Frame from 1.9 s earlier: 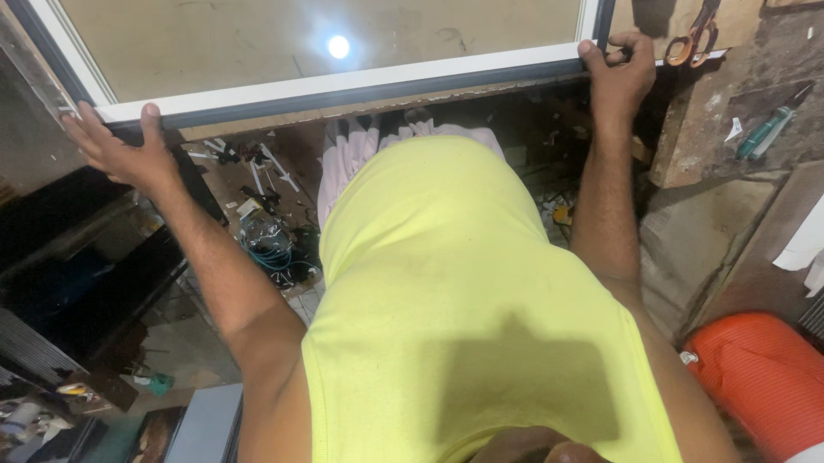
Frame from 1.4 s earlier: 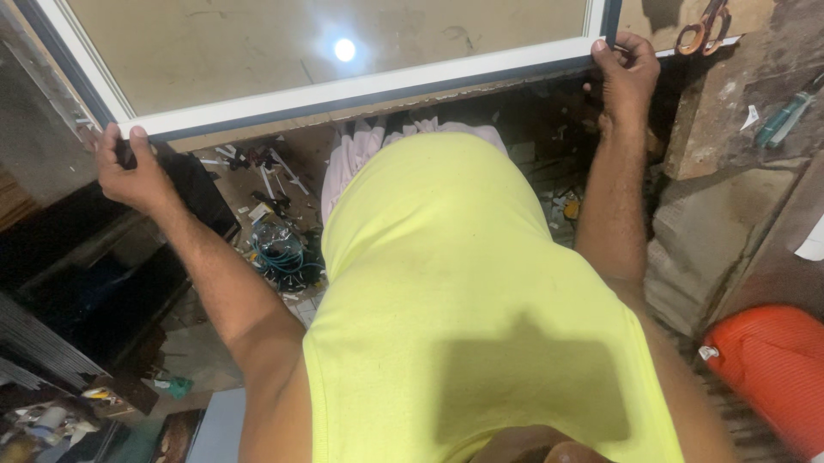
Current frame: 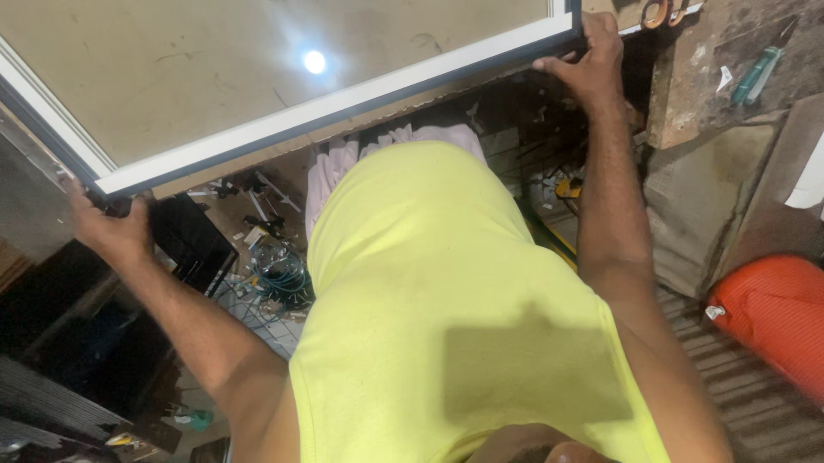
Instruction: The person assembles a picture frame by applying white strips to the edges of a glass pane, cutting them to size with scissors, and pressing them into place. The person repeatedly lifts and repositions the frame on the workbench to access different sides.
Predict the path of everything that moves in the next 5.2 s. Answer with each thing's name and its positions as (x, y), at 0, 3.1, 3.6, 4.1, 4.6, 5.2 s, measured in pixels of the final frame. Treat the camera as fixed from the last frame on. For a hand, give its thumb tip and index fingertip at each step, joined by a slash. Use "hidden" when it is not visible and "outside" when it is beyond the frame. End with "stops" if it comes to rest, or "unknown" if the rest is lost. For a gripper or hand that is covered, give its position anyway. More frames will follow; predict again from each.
dark-edged picture frame with glass: (277, 64) (292, 33) stops
left hand: (143, 197)/(71, 178) outside outside outside outside unknown

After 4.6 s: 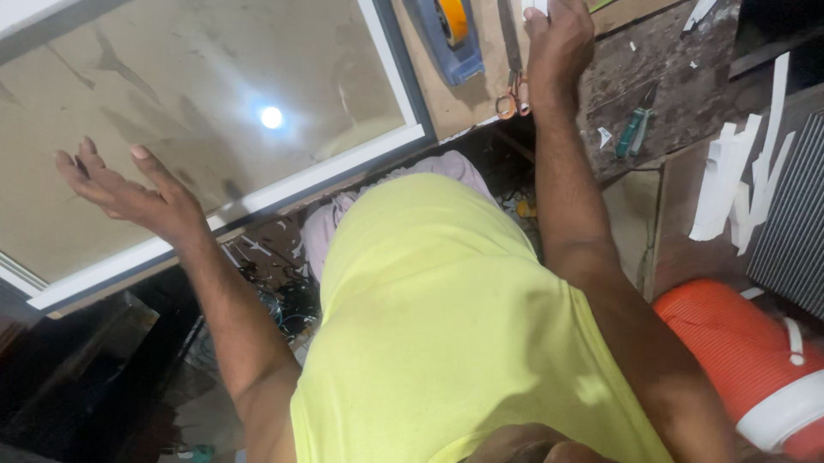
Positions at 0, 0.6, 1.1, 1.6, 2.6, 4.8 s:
short white strip: (534, 6) (490, 129) (450, 49) (379, 104) (368, 114) (354, 157)
short white strip: hidden (479, 123) (384, 96) (366, 101) (360, 111) (349, 157)
right hand: (532, 13)/(548, 12) (639, 196)/(647, 186) (502, 103)/(506, 93) (439, 148)/(430, 124) (454, 188)/(449, 147) (455, 153)/(447, 125)

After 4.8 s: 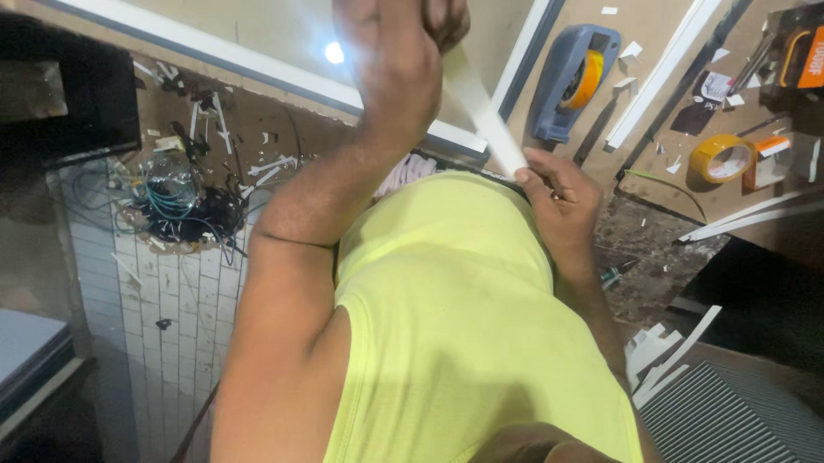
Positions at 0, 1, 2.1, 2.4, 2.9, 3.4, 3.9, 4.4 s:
short white strip: (474, 96) (482, 138) (595, 123) (594, 127) (603, 122) (382, 51) (455, 52) (511, 87)
short white strip: (470, 93) (476, 138) (590, 123) (588, 127) (600, 123) (381, 48) (438, 51) (392, 48)
orange-handled scissors: (586, 148) (581, 168) (579, 203) (580, 201) (572, 196) (571, 167) (569, 153) (569, 153)
left hand: outside (486, 152)/(462, 159) (612, 139)/(596, 132) (607, 147)/(605, 133) (615, 139)/(584, 135) outside (460, 18)/(469, 10) outside
right hand: (521, 172)/(534, 146) (587, 159)/(590, 160) (517, 251)/(557, 234) (518, 234)/(559, 238) (528, 214)/(566, 242) (552, 177)/(563, 183) (486, 121)/(494, 112) (500, 107)/(512, 97)

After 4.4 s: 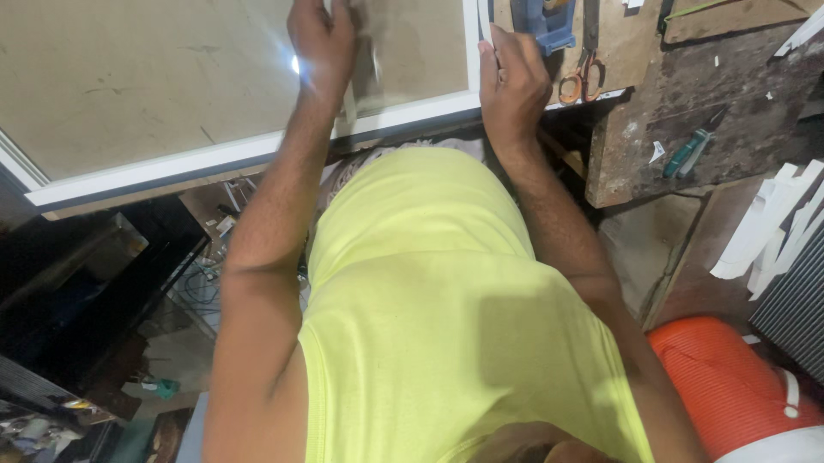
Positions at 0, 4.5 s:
short white strip: (485, 19) (472, 50)
short white strip: (345, 58) (363, 25)
left hand: outside (450, 105)/(456, 11)
right hand: (484, 47)/(491, 30) (468, 111)/(493, 93)

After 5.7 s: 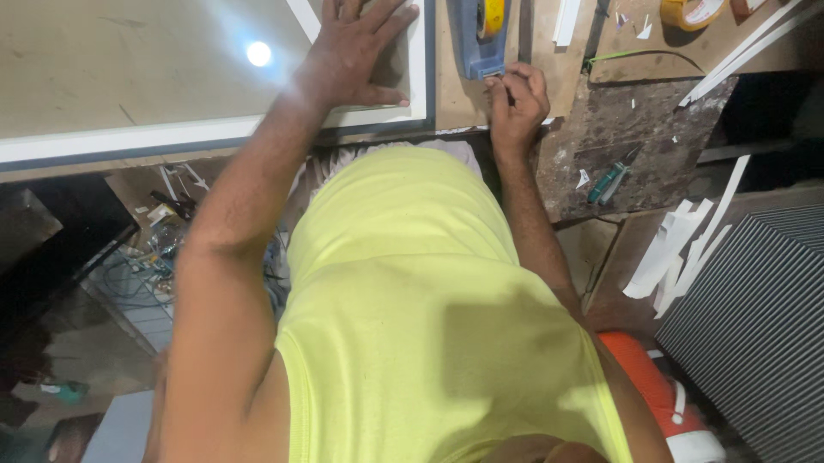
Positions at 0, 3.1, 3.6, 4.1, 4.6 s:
short white strip: (304, 15) (304, 15) (304, 15) (298, 14) (222, 18)
right hand: (495, 84)/(498, 79) (557, 11)/outside (483, 71)/(488, 64) (482, 85)/(485, 92) (493, 86)/(497, 83)

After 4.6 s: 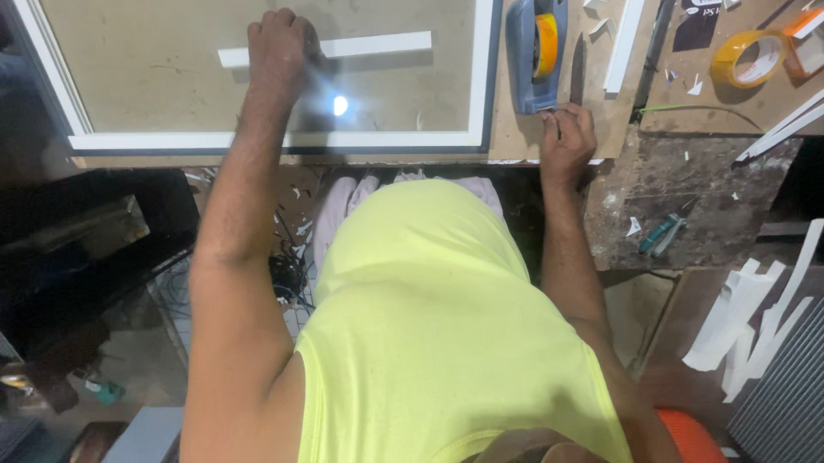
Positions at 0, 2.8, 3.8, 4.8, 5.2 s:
dark-edged picture frame with glass: (238, 71) (171, 133) (180, 128) (230, 83) (254, 64)
short white strip: (328, 48) hidden (34, 106) (14, 27) (14, 27)
right hand: (548, 116)/(552, 113) (122, 136)/(132, 136) (85, 144)/(104, 144) (127, 151)/(117, 127) (535, 110)/(562, 116)

